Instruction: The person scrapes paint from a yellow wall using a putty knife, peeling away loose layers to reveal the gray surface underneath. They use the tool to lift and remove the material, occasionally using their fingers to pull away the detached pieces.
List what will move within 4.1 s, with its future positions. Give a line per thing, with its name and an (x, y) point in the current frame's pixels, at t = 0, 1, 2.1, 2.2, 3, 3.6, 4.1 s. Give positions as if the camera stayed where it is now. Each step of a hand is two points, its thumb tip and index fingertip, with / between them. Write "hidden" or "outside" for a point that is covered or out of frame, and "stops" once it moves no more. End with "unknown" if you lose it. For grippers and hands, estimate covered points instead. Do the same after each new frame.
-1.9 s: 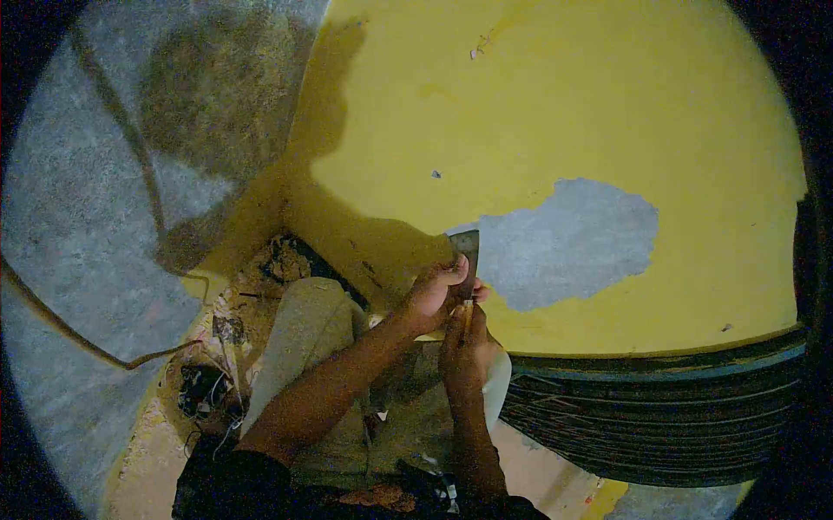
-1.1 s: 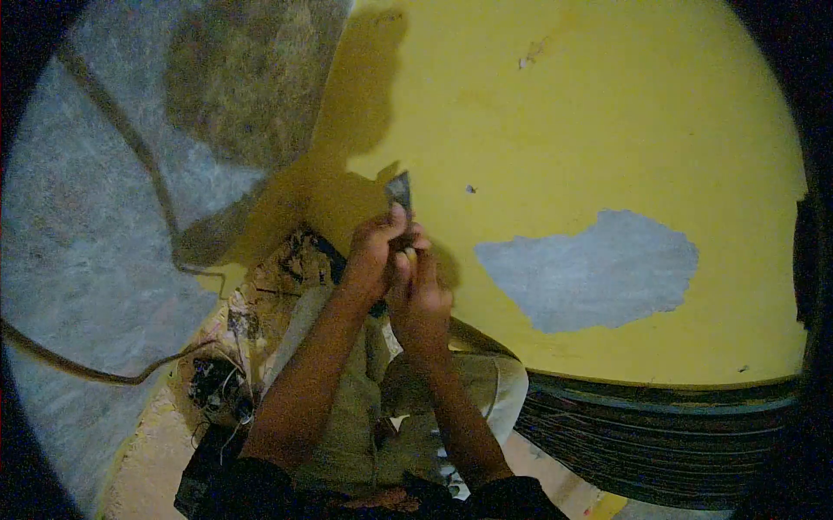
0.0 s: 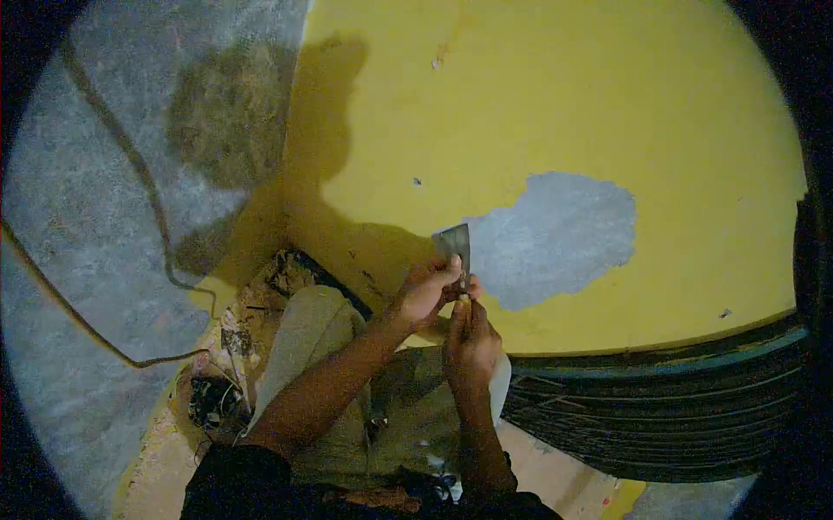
putty knife with wooden handle: (463, 270) (398, 232) (467, 274) (462, 272) (415, 243) (457, 271) (401, 201)
left hand: (457, 258)/(467, 279) (391, 220)/(399, 225) (455, 253)/(468, 272) (454, 247)/(467, 268) (410, 231)/(419, 243) (452, 252)/(459, 268) (394, 195)/(406, 206)
right hand: (462, 309)/(468, 305) (394, 272)/(409, 255) (465, 309)/(471, 309) (459, 308)/(464, 311) (416, 280)/(421, 288) (450, 304)/(453, 312) (401, 239)/(407, 248)

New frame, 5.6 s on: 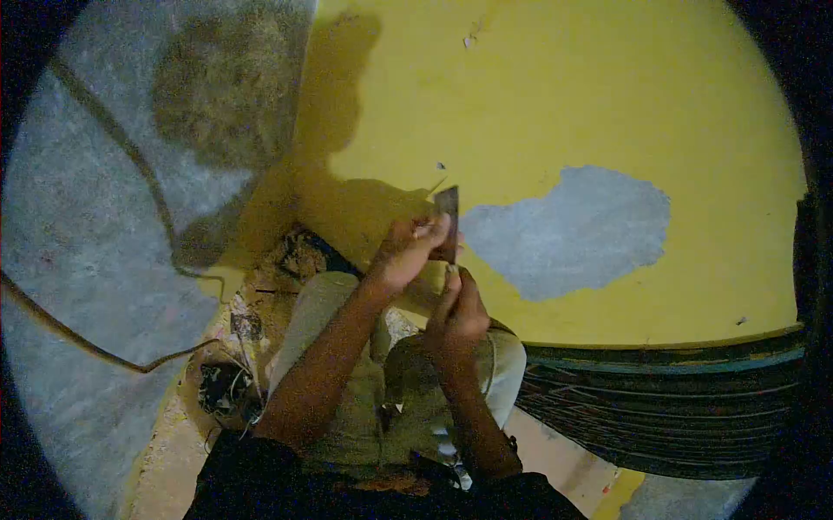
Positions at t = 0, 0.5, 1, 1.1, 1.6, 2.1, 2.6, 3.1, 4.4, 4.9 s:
putty knife with wooden handle: (450, 238) (479, 266) (476, 264) (475, 264) (409, 172) (497, 270) (470, 266) (466, 264) (472, 269) (474, 265)
left hand: (444, 220)/(451, 233) (478, 255)/(485, 265) (470, 245)/(478, 262) (469, 244)/(476, 261) (405, 169)/(420, 190) (479, 270)/(477, 244) (463, 246)/(482, 264) (462, 243)/(474, 267) (473, 251)/(480, 273) (472, 248)/(476, 263)
right hand: (450, 277)/(455, 268) (473, 312)/(491, 304) (467, 305)/(472, 302) (466, 303)/(471, 302) (413, 218)/(417, 215) (485, 310)/(502, 297) (463, 310)/(476, 300) (451, 307)/(466, 297) (464, 307)/(471, 303) (472, 303)/(480, 297)

